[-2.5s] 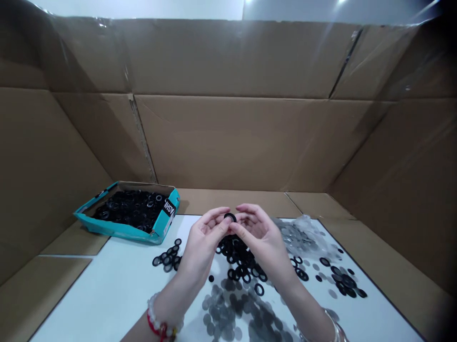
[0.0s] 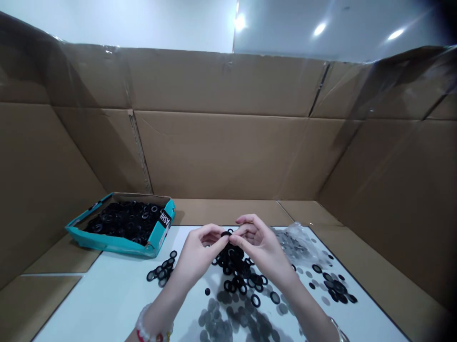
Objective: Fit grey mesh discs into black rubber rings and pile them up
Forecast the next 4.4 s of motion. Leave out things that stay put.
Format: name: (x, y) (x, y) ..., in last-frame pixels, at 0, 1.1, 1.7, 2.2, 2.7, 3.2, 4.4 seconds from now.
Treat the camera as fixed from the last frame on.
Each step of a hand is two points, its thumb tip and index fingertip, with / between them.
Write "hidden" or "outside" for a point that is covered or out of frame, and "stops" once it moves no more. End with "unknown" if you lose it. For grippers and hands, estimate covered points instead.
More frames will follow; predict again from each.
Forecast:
black rubber ring with mesh disc: (226, 237) (226, 241) (215, 250) hidden hidden hidden hidden
black rubber ring: hidden hidden hidden (206, 254) (206, 252) (228, 250) (225, 240)
grey mesh disc: hidden hidden hidden hidden (236, 296) (230, 253) (226, 242)
left hand: (231, 236)/(228, 237) (230, 241)/(228, 255) (216, 256)/(213, 259) (186, 265)/(189, 258) (207, 258)/(211, 254) (229, 251)/(230, 245) (226, 239)/(222, 233)
right hand: (231, 233)/(238, 224) (231, 243)/(234, 226) (230, 266)/(226, 235) (241, 335)/(223, 330) (248, 313)/(233, 308) (231, 254)/(232, 248) (227, 243)/(234, 238)

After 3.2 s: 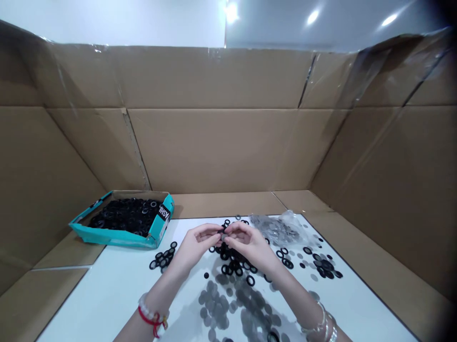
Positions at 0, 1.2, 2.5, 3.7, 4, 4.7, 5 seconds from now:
black rubber ring: (222, 235) (218, 225) (223, 229) (223, 231) (222, 233) stops
grey mesh disc: (224, 237) (219, 227) (224, 230) (223, 233) stops
left hand: (223, 235)/(224, 231) (219, 224)/(216, 220) (224, 227)/(224, 232) (227, 233)/(225, 235) (222, 232)/(223, 237) (227, 233)/(226, 235) (227, 235)/(226, 240)
right hand: (224, 238)/(226, 233) (219, 226)/(226, 223) (229, 234)/(230, 220) (224, 235)/(229, 223) (225, 235)/(227, 224) (228, 231)/(227, 219) (225, 231)/(227, 219)

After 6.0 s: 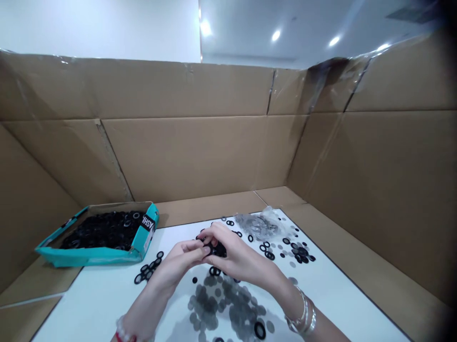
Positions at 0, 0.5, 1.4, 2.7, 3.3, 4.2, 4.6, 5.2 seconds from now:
black rubber ring: (208, 247) (181, 262) hidden hidden hidden hidden hidden hidden
black rubber ring: hidden (189, 252) (191, 252) (202, 230) (204, 245) (203, 232) (205, 240) (205, 237)
grey mesh disc: (208, 248) (181, 262) hidden hidden hidden hidden hidden hidden
grey mesh disc: hidden hidden hidden (203, 231) (205, 246) (203, 233) (205, 241) (205, 238)
left hand: (211, 248)/(211, 256) (182, 265)/(181, 264) (189, 255)/(194, 257) (202, 229)/(198, 221) (209, 246)/(209, 230) (204, 231)/(202, 224) (204, 239)/(207, 242) (203, 235)/(205, 238)
right hand: (207, 258)/(198, 243) (208, 278)/(194, 245) (223, 294)/(217, 298) (202, 231)/(211, 239) (206, 244)/(217, 252) (208, 235)/(212, 243) (211, 242)/(215, 251) (210, 236)/(216, 248)

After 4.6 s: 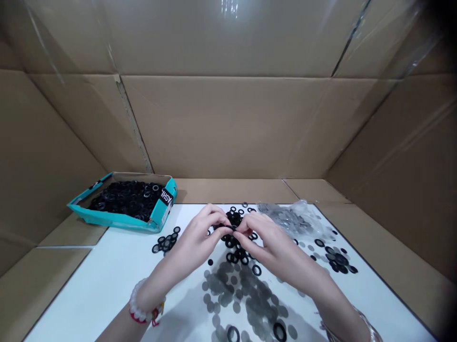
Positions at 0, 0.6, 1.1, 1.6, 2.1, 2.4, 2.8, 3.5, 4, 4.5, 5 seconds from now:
black rubber ring: (230, 228) (231, 224) (230, 230) (160, 240) hidden hidden hidden hidden hidden hidden hidden
black rubber ring: hidden hidden hidden (206, 236) (206, 235) (210, 235) (223, 225) (219, 215) (218, 210) (222, 221) (221, 218)
grey mesh disc: hidden hidden hidden hidden hidden (232, 284) (225, 227) (220, 217) (219, 212) (223, 222) (222, 219)
left hand: (229, 226)/(232, 231) (228, 222)/(230, 225) (235, 232)/(233, 243) (167, 241)/(165, 237) (206, 238)/(209, 237) (211, 239)/(213, 235) (227, 231)/(224, 221) (224, 216)/(214, 208) (218, 208)/(213, 202) (224, 221)/(226, 225) (226, 214)/(224, 218)
right hand: (238, 232)/(243, 243) (238, 225)/(244, 240) (235, 236)/(226, 229) (235, 306)/(221, 294) (238, 295)/(229, 300) (236, 278)/(234, 289) (225, 224)/(230, 236) (221, 211)/(229, 224) (223, 212)/(223, 219) (230, 225)/(240, 234) (227, 222)/(232, 231)

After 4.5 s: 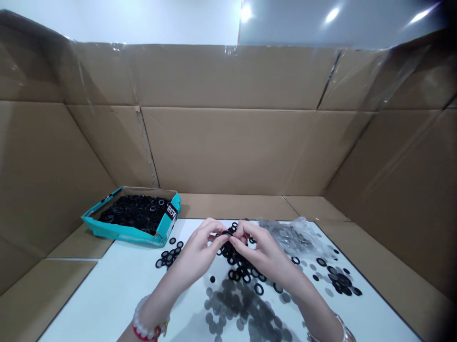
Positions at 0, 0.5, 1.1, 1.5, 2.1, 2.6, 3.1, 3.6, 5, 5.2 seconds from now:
left hand: (228, 234)/(229, 238) (230, 227)/(228, 231) (228, 226)/(226, 228) (225, 231)/(227, 234) (227, 228)/(226, 231) (224, 231)/(226, 235) (232, 236)/(228, 240) (233, 238)/(230, 243) (231, 232)/(229, 236) (229, 233)/(224, 240)
right hand: (233, 238)/(242, 246) (230, 235)/(234, 244) (229, 231)/(236, 242) (229, 234)/(238, 246) (230, 231)/(236, 245) (231, 236)/(241, 248) (231, 236)/(235, 247) (234, 238)/(243, 252) (228, 235)/(230, 245) (233, 234)/(241, 249)

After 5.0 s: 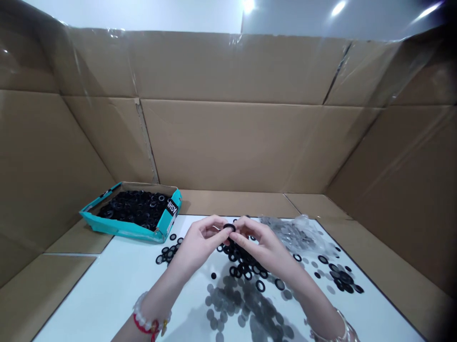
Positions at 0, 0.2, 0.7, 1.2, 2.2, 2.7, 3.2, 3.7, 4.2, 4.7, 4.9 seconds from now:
black rubber ring: (229, 228) (230, 230) (230, 230) (230, 239) hidden hidden hidden hidden hidden hidden hidden
black rubber ring: hidden hidden hidden hidden (214, 240) (214, 240) (214, 240) (212, 237) (218, 230) (224, 222) (228, 224)
grey mesh disc: (229, 229) (230, 231) (230, 231) (230, 239) hidden hidden hidden hidden hidden hidden hidden
grey mesh disc: hidden hidden hidden hidden hidden hidden hidden hidden (233, 264) (228, 221) (229, 228)
left hand: (234, 229)/(232, 233) (232, 230)/(227, 237) (232, 230)/(231, 233) (234, 238)/(232, 248) (171, 260)/(174, 246) unknown
right hand: (231, 231)/(233, 242) (236, 231)/(245, 246) (233, 235)/(236, 243) (234, 248)/(222, 234) (281, 329)/(269, 303) unknown

